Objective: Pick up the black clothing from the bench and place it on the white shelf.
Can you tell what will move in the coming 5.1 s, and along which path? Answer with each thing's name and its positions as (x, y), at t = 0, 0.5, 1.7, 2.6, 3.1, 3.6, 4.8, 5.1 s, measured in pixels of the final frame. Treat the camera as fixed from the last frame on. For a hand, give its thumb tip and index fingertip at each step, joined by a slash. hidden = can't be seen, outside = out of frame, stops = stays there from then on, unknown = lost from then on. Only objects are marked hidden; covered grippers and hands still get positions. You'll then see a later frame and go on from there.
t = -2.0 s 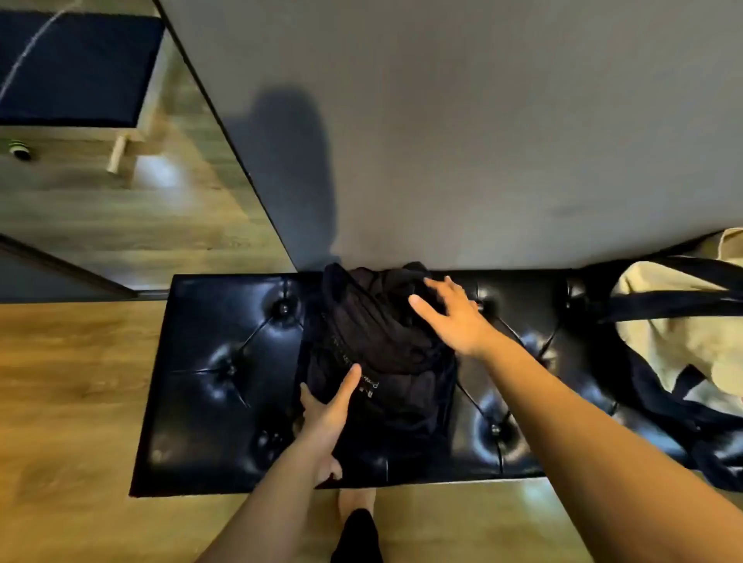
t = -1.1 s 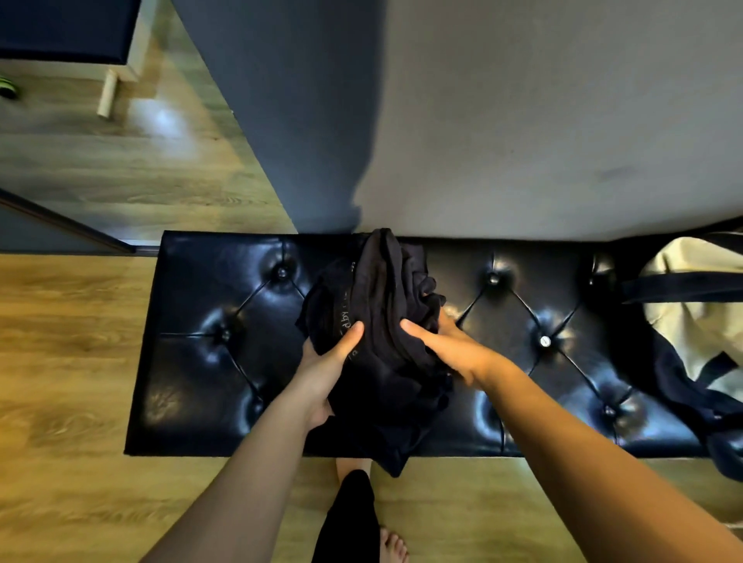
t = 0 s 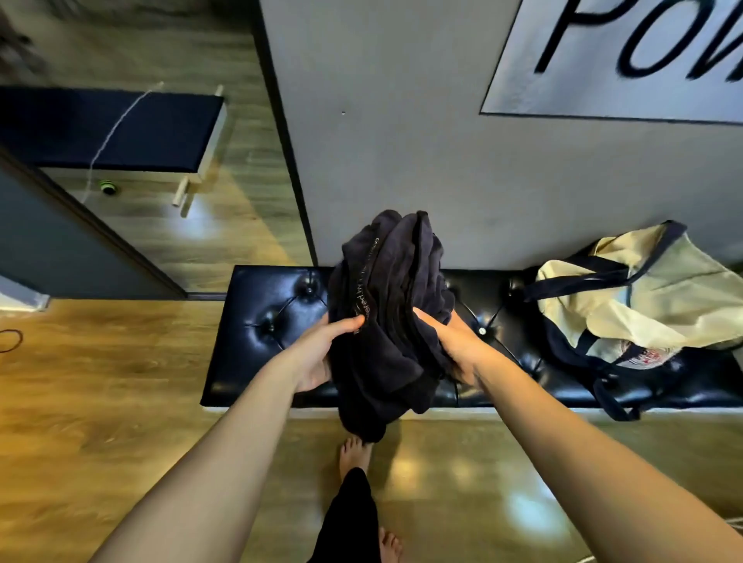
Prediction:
bundle of black cloths: (389, 319) (282, 424) hidden hidden hidden hidden hidden hidden
left hand: (365, 321)/(365, 310) (229, 480)/(234, 443) unknown
right hand: (405, 311)/(412, 297) (277, 448)/(299, 387) unknown

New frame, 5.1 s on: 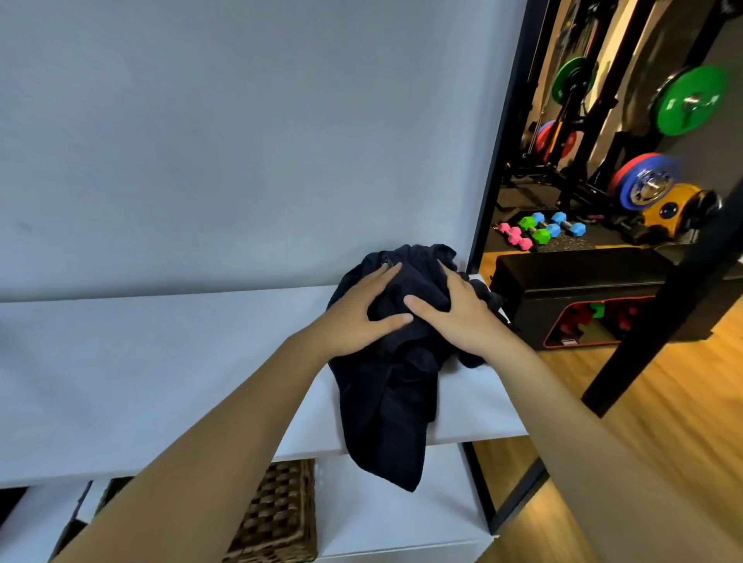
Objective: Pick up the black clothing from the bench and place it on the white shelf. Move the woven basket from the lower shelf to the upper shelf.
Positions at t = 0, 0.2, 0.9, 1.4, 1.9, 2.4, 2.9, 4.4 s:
bundle of black cloths: (401, 342) (400, 344) (425, 317) stops
empty woven basket: (274, 511) (274, 511) (274, 511) (274, 511) (235, 502) (237, 509) outside (105, 347)
left hand: (410, 314)/(398, 261) (410, 323)/(396, 265) (272, 404)/(255, 328) outside/(42, 557) (70, 540)/(71, 545) (51, 559)/outside outside outside
right hand: (404, 295)/(436, 260) (411, 302)/(448, 256) (265, 395)/(297, 305) outside/(239, 525) (295, 506)/(314, 493) (297, 506)/(297, 511) outside outside/(13, 340)

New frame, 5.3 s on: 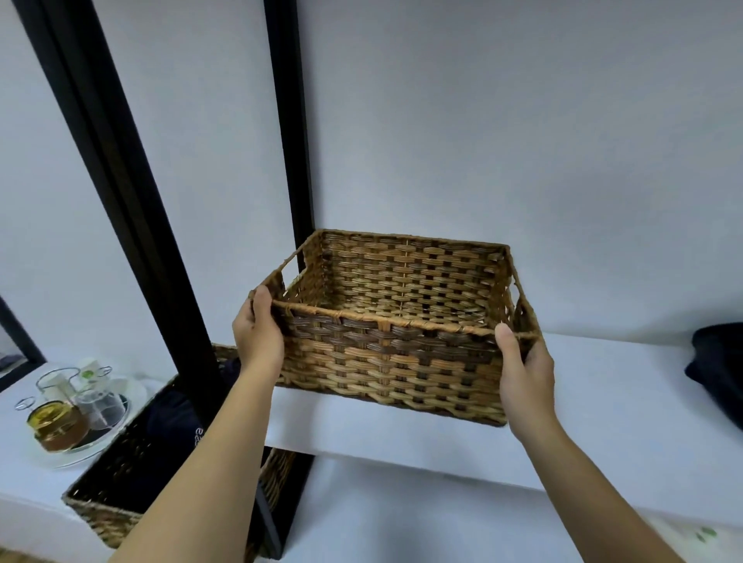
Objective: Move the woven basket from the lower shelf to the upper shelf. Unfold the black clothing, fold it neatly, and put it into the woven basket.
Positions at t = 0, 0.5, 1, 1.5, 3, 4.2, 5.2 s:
empty woven basket: (397, 327) (398, 326) (423, 330) stops
black cloth with white logo: hidden hidden hidden hidden outside outside (649, 455)
left hand: (260, 288)/(281, 296) (268, 287)/(249, 273) (533, 359)/(518, 313) outside (675, 194)/(686, 204) (675, 162)/(674, 171) (604, 447)/(567, 414)
right hand: (505, 324)/(510, 309) (506, 323)/(511, 309) (608, 367)/(621, 336) outside outside outside (640, 401)/(647, 400)

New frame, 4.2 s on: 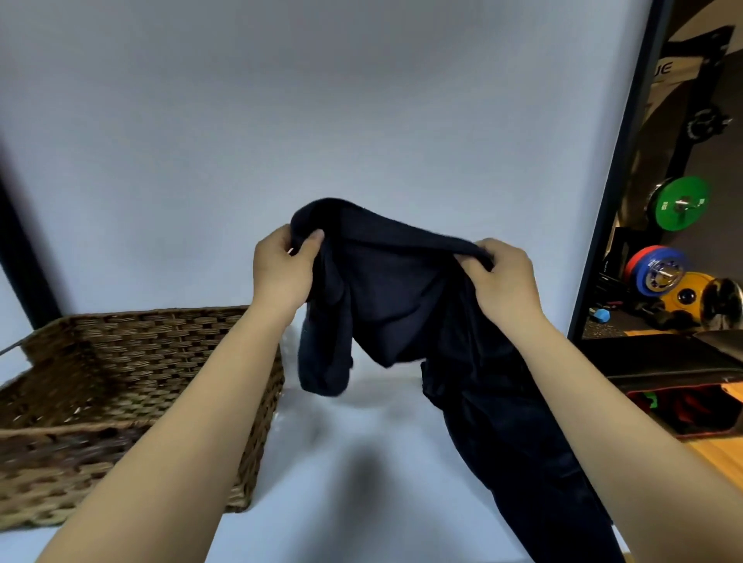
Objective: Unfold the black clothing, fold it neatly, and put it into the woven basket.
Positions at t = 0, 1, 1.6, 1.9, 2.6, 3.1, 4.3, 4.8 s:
black cloth with white logo: (389, 284) (380, 507) (383, 510) (390, 522) outside outside hidden hidden
left hand: (316, 230)/(321, 237) (324, 513)/(300, 482) (314, 527)/(244, 550) (289, 534)/(275, 543) outside unknown
right hand: (461, 251)/(462, 265) (381, 448)/(400, 442) (392, 448)/(407, 434) (385, 436)/(394, 443) (376, 555)/(401, 511) outside unknown

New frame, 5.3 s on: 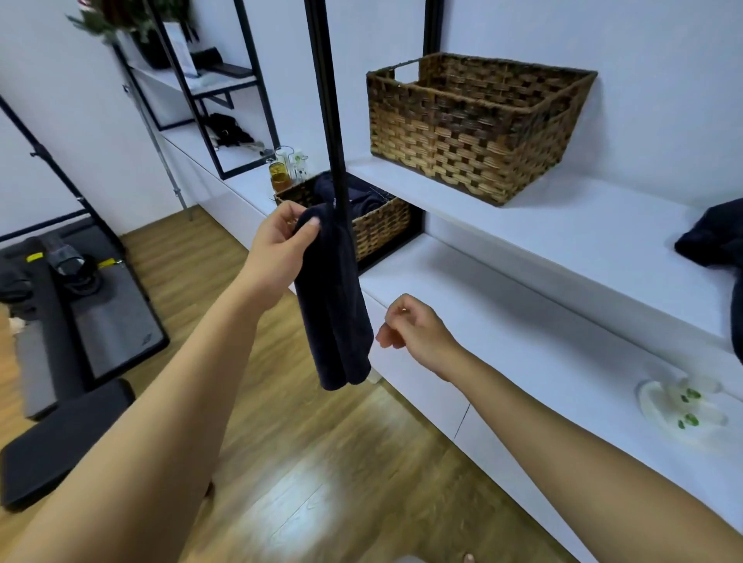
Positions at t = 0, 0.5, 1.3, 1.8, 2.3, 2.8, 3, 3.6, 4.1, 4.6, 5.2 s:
black cloth with white logo: (333, 302) (338, 325) (419, 370) (416, 353) (398, 368) (399, 349) (400, 340) (410, 387) (351, 298) (345, 306) (368, 314)
left hand: (316, 222)/(316, 228) (299, 226)/(299, 228) (386, 297)/(371, 284) (405, 293)/(418, 277) (394, 270)/(405, 274) (388, 270)/(399, 281) (388, 269)/(408, 279) (397, 293)/(405, 295) (271, 178)/(279, 183) (233, 233)/(244, 231) (258, 253)/(263, 255)
right hand: (383, 323)/(384, 320) (348, 339)/(353, 324) (396, 291)/(398, 298) (438, 290)/(431, 265) (431, 262)/(426, 266) (396, 276)/(398, 289) (397, 271)/(410, 277) (392, 288)/(425, 296) (433, 349)/(445, 347) (459, 267)/(468, 270) (496, 262)/(505, 266)

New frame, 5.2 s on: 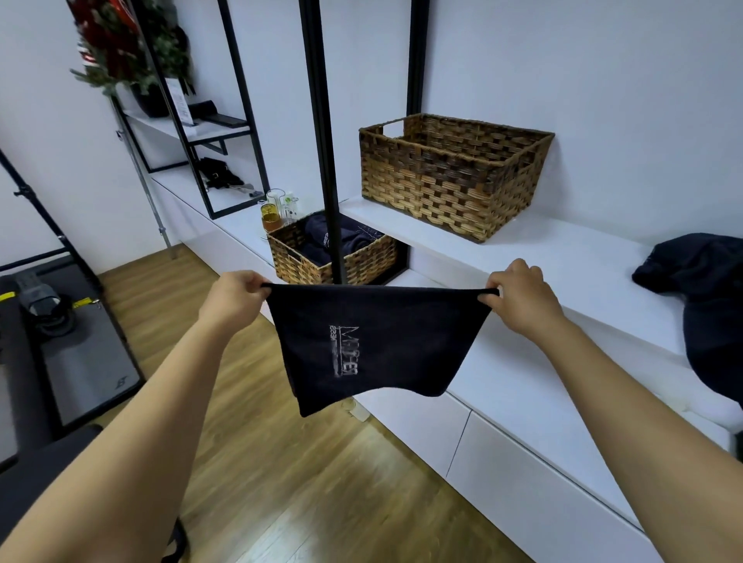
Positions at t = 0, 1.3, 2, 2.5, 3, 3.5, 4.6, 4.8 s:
black cloth with white logo: (369, 342) (624, 209) (596, 250) (595, 250) (566, 226) (560, 223) (581, 205) (588, 157)
left hand: (266, 287)/(271, 289) (503, 103)/(505, 103) (483, 265)/(493, 266) (500, 252)/(513, 246) (543, 237)/(553, 232) (543, 231)/(557, 225) (563, 156)/(565, 154) (578, 75)/(589, 70)
right hand: (483, 293)/(491, 296) outside (728, 278)/(739, 276) (711, 265)/(716, 267) (562, 233)/(554, 229) (561, 237)/(563, 229) (629, 217)/(648, 230) (684, 111)/(701, 117)

